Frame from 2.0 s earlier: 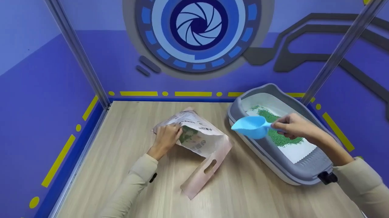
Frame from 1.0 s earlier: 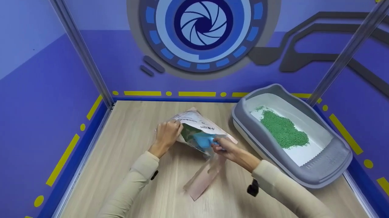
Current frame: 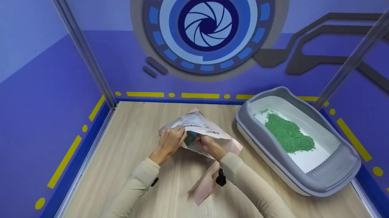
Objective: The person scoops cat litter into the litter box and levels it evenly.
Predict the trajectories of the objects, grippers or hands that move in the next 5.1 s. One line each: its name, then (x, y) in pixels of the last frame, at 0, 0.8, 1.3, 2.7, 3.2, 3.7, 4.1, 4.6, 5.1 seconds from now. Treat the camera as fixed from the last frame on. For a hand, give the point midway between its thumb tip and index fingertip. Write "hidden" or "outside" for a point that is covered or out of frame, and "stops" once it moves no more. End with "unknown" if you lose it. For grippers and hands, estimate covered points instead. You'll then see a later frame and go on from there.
blue plastic scoop: (193, 136) (198, 138) (202, 139) (215, 150) (220, 151) (235, 145) (267, 117) (294, 113) (303, 127)

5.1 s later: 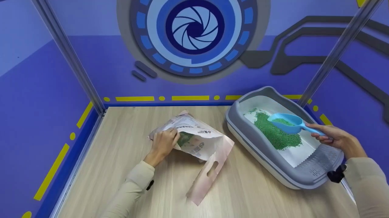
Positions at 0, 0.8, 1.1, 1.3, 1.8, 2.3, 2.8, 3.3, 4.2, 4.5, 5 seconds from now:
blue plastic scoop: (289, 124) (303, 135) (306, 140) (307, 141) (307, 141) (304, 137) (306, 134) (281, 118) (234, 150) (226, 155) (214, 152)
right hand: (309, 129) (325, 139) (325, 142) (324, 142) (325, 141) (320, 139) (316, 137) (295, 123) (257, 153) (246, 159) (231, 157)

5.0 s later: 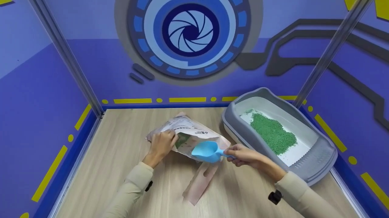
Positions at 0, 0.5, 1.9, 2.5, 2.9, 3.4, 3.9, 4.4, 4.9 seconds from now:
blue plastic scoop: (210, 152) (197, 144) (191, 142) (187, 139) (188, 141) (201, 142) (241, 122) (265, 107) (263, 116)
right hand: (227, 157) (208, 146) (191, 138) (191, 142) (200, 147) (225, 145) (268, 126) (283, 114) (276, 118)

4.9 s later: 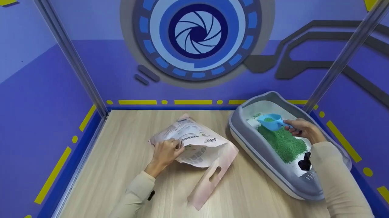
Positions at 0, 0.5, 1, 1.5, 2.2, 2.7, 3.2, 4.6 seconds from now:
blue plastic scoop: (272, 122) (269, 122) (279, 122) (284, 129) (288, 131) (288, 133) (284, 132) (269, 132)
left hand: (183, 149) (183, 149) (184, 149) (183, 145) (194, 156) (192, 166) (183, 168) (183, 168)
right hand: (286, 125) (280, 126) (285, 130) (294, 135) (299, 137) (297, 137) (292, 138) (280, 140)

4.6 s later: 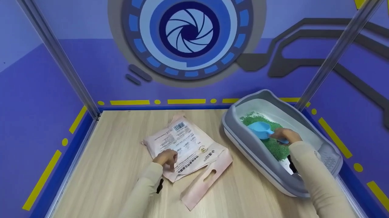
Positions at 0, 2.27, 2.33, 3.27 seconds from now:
blue plastic scoop: (262, 130) hidden hidden (282, 138)

